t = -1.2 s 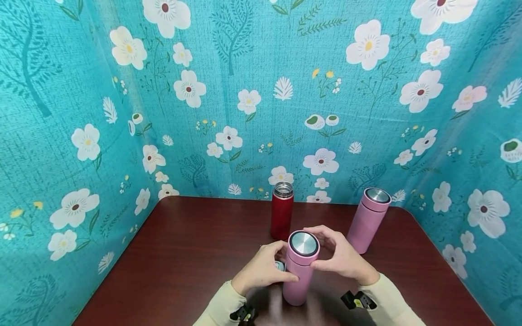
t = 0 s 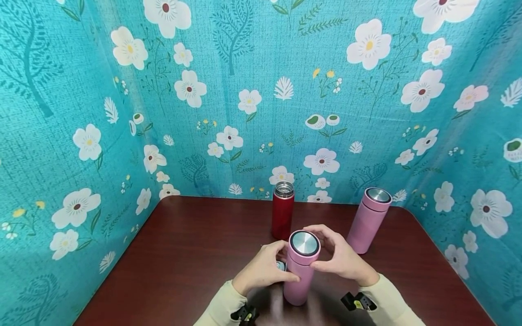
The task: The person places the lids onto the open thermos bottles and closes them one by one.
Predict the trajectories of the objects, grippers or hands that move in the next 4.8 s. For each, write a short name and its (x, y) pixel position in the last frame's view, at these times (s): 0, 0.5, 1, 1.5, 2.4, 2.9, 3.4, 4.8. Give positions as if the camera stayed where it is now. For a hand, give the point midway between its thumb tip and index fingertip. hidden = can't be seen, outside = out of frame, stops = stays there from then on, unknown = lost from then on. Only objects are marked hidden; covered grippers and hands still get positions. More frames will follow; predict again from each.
pink thermos bottle: (299, 283) (299, 283) (299, 284) (300, 283) (299, 283) (297, 277) (271, 246) (222, 225)
pink lid with steel top: (304, 247) (305, 248) (305, 248) (305, 248) (305, 248) (298, 239) (267, 205) (217, 195)
left hand: (304, 265) (304, 265) (305, 266) (305, 266) (308, 263) (303, 254) (275, 226) (224, 208)
right hand: (312, 246) (313, 246) (313, 248) (313, 249) (315, 248) (321, 244) (322, 244) (332, 265)

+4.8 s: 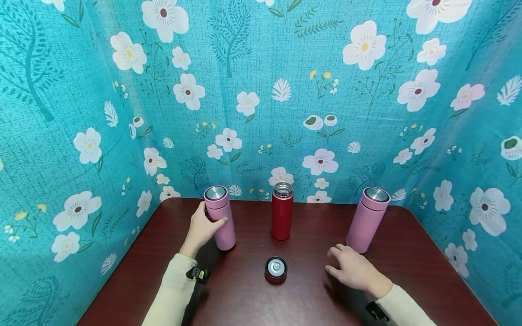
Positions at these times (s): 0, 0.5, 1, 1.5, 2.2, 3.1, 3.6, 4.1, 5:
red thermos bottle: (282, 212) (282, 212) (282, 212) (282, 212) (282, 212) (282, 211) (282, 211) (282, 212) (296, 234)
red thermos lid with black rim: (276, 270) (276, 270) (276, 270) (276, 270) (276, 270) (276, 269) (277, 268) (275, 265) (254, 236)
left hand: (223, 210) (223, 210) (223, 210) (218, 227) (261, 259) (283, 270) (282, 273) (281, 270) (265, 239)
right hand: (331, 265) (330, 263) (330, 263) (324, 256) (306, 228) (291, 203) (287, 202) (287, 204) (301, 225)

